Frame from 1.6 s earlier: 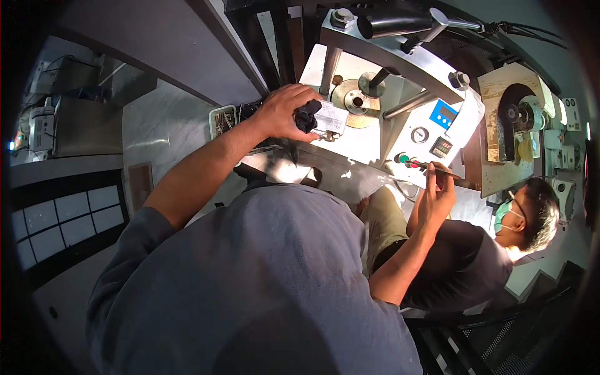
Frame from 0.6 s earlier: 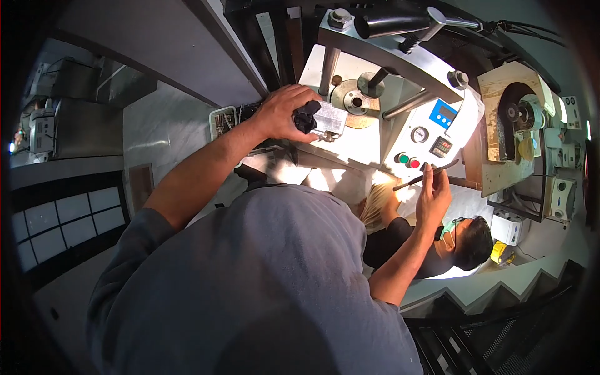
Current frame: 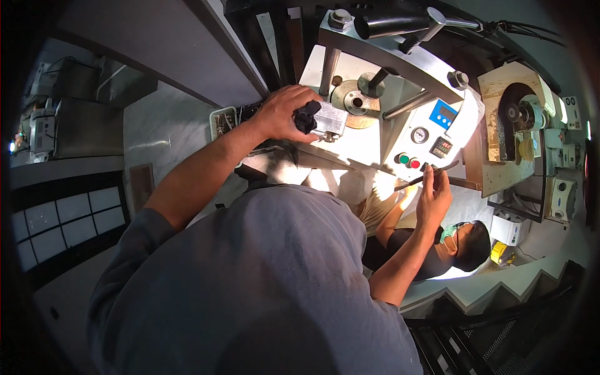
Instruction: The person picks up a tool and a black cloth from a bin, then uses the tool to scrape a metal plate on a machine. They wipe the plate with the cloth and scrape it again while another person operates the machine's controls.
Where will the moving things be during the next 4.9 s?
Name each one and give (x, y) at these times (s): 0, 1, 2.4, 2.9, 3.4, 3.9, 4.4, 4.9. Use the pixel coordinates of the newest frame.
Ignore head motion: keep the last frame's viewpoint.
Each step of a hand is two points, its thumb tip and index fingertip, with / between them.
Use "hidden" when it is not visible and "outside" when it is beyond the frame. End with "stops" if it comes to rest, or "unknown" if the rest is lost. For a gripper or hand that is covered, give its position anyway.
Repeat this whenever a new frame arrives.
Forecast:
thin dark metal scraping tool: (427, 176) (432, 180) (433, 177) (433, 178) (433, 177) (434, 177) (398, 177) (396, 179)
right hand: (429, 166)/(426, 172) (438, 168)/(434, 171) (438, 167)/(434, 172) (438, 167)/(434, 172) (438, 167)/(434, 171) (438, 168)/(435, 173) (396, 170)/(397, 178) (393, 172)/(398, 184)

